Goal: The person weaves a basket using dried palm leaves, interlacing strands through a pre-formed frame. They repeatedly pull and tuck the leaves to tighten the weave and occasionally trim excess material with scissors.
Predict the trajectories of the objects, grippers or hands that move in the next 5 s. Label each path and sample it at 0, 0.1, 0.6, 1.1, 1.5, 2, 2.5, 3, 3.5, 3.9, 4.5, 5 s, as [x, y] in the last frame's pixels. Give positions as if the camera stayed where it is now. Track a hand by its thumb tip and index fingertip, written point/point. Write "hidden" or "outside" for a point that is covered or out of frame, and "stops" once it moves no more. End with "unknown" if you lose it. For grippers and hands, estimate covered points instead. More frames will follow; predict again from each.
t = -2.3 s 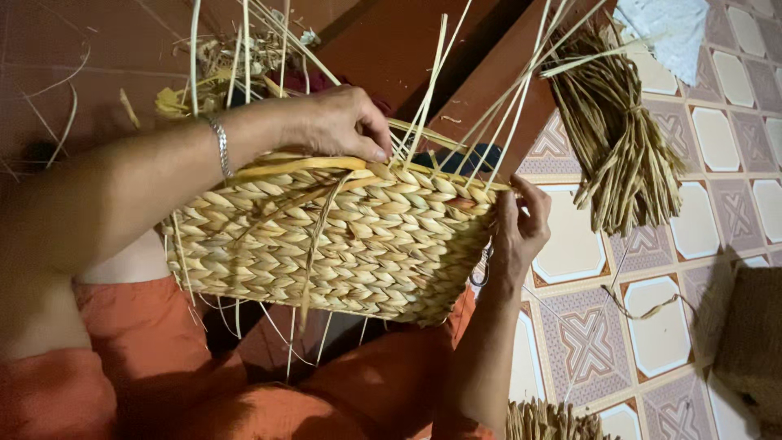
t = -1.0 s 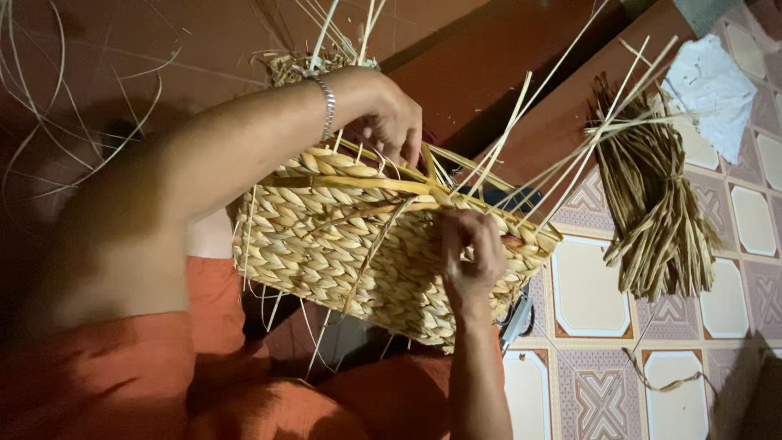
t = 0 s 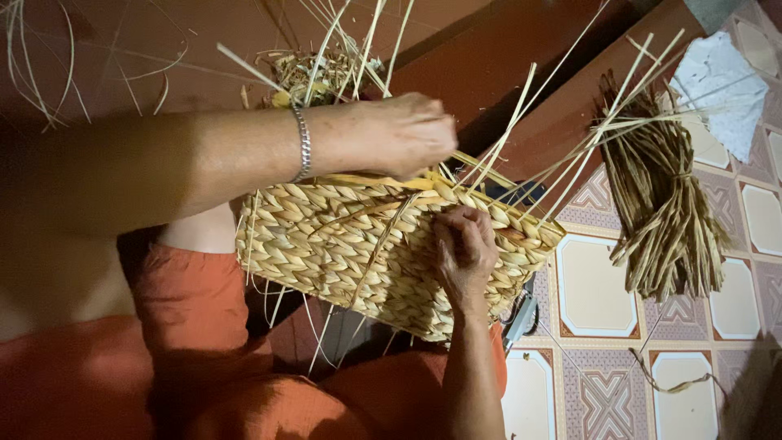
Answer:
yellow dried palm leaf strand: [367, 181] [374, 182] [393, 101] [389, 198] [374, 222] [342, 231] [374, 200] [384, 187] [342, 148] [352, 172] [376, 131] [395, 195]
left hand: [403, 141]/[399, 145] [427, 159]/[439, 154] [394, 171]/[373, 159] [302, 224]/[290, 215] [274, 238]/[271, 226] [216, 231]/[224, 214] [347, 226]/[335, 182] [341, 176]/[360, 173] [400, 209]/[409, 203] [420, 134]/[410, 140] [411, 152]/[411, 139] [381, 187]/[398, 159]
right hand: [440, 223]/[443, 216] [439, 223]/[442, 216] [437, 221]/[444, 210] [433, 221]/[451, 202] [432, 219]/[449, 202] [434, 216]/[453, 199] [435, 213]/[457, 194] [441, 213]/[453, 193] [434, 179]/[438, 172] [437, 185]/[437, 175] [440, 180]/[439, 175] [415, 176]/[415, 171]

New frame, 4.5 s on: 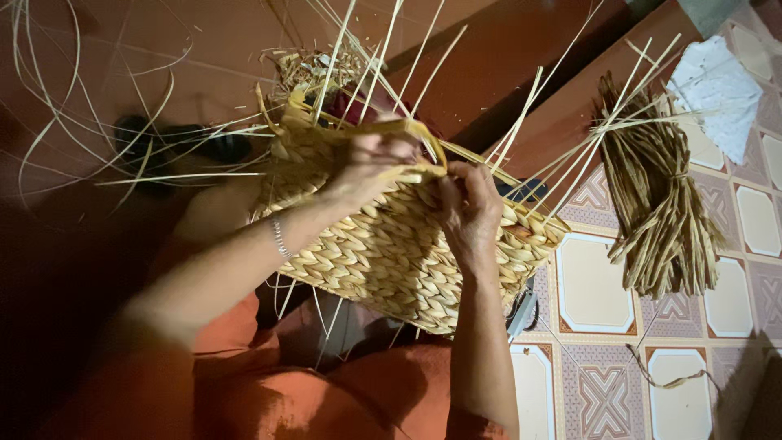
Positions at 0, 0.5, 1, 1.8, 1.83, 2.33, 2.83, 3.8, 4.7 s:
yellow dried palm leaf strand: [385, 130] [403, 193] [384, 198] [364, 195] [364, 195] [364, 195] [364, 195] [364, 195] [405, 191]
long dried palm leaf strand: hidden hidden hidden hidden hidden hidden [571, 348] [133, 233] [195, 148]
left hand: [417, 151]/[417, 138] [387, 185]/[405, 157] [363, 162]/[359, 165] [317, 130]/[292, 124] [316, 129]/[291, 123] [305, 122]/[285, 117] [333, 159]/[329, 151] outside [423, 183]/[421, 175]
right hand: [445, 179]/[445, 173] [420, 174]/[421, 169] [440, 164]/[441, 170] [588, 411]/[587, 410] [585, 423]/[584, 423] outside [568, 383]/[562, 380] [439, 174]/[446, 152] [437, 173]/[443, 172]

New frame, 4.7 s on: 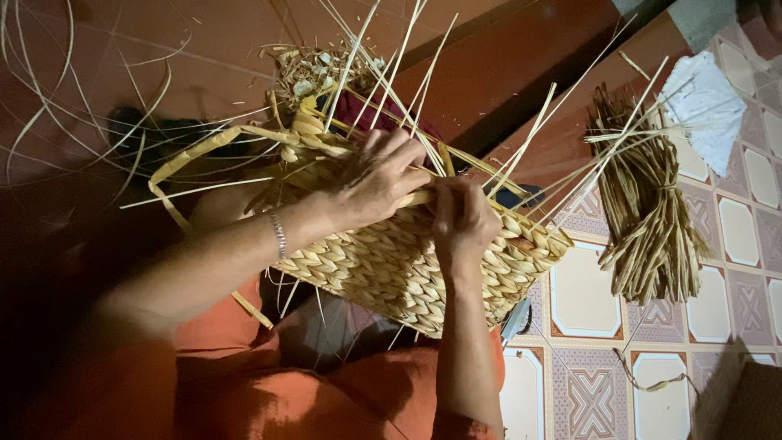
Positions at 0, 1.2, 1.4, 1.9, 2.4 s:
yellow dried palm leaf strand: [413, 198] hidden hidden [387, 180] [375, 199]
long dried palm leaf strand: [202, 147] [199, 146] [203, 140] [242, 151] [265, 146]
left hand: [427, 188]/[426, 181] [384, 152]/[388, 146] [386, 149]/[387, 154] [388, 123]/[394, 127] [380, 152]/[396, 128]
right hand: [441, 180]/[448, 179] [434, 173]/[438, 170] [434, 172]/[438, 170] [432, 169]/[434, 169] [417, 169]/[414, 159]

